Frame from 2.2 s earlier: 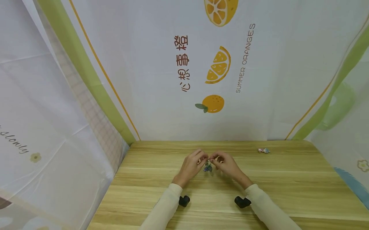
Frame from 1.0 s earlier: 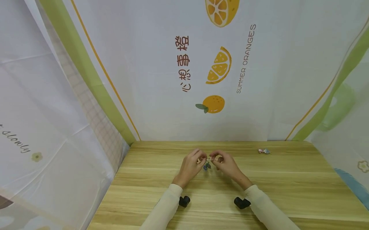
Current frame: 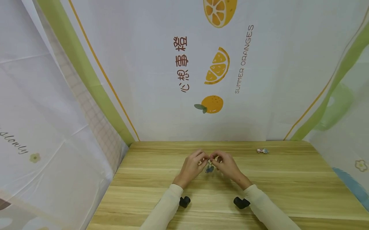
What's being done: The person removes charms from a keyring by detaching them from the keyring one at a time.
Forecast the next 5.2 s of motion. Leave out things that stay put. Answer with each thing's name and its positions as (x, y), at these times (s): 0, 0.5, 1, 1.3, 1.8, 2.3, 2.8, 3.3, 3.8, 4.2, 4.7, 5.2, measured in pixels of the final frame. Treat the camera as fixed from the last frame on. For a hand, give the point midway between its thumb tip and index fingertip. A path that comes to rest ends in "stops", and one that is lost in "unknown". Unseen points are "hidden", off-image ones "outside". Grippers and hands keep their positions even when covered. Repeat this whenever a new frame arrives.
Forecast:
teal charm with ring: (212, 169) (212, 166) (209, 168) (212, 169) (211, 170) (211, 168) (211, 169) (210, 168) (212, 165) (213, 165) (214, 162) (217, 163)
right hand: (207, 160) (209, 158) (206, 159) (206, 160) (207, 161) (209, 160) (207, 160) (207, 160) (210, 158) (211, 157) (213, 155) (213, 154)

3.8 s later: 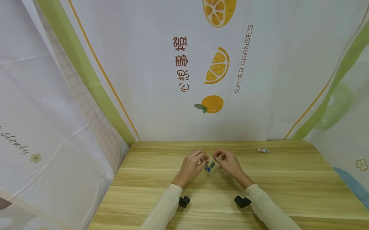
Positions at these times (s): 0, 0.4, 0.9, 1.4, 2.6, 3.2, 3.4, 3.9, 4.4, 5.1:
teal charm with ring: (212, 165) (213, 165) (215, 162) (217, 162) (224, 158) (233, 157) (236, 156) (244, 155) (250, 155) (257, 155)
right hand: (211, 158) (212, 157) (213, 154) (214, 154) (222, 150) (232, 149) (235, 148) (243, 148) (249, 147) (256, 148)

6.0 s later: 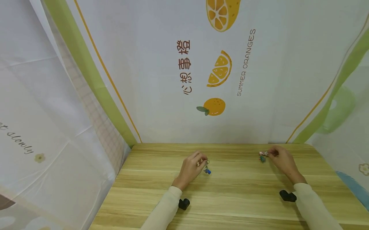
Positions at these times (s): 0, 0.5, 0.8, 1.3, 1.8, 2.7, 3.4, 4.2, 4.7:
right hand: (266, 154) (270, 155) (274, 156) (277, 158) (279, 160) (263, 156) (229, 158) (208, 164) (208, 165)

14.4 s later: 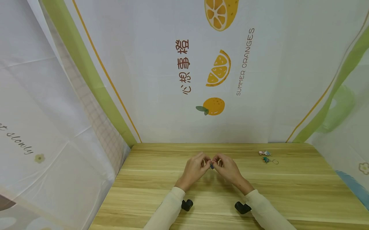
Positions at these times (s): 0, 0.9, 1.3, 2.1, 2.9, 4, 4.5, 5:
blue charm: (212, 167) (211, 167) (212, 167) (213, 166) (216, 161) (236, 155) (240, 153) (245, 153)
right hand: (210, 163) (209, 163) (210, 164) (213, 163) (217, 156) (234, 147) (239, 145) (246, 146)

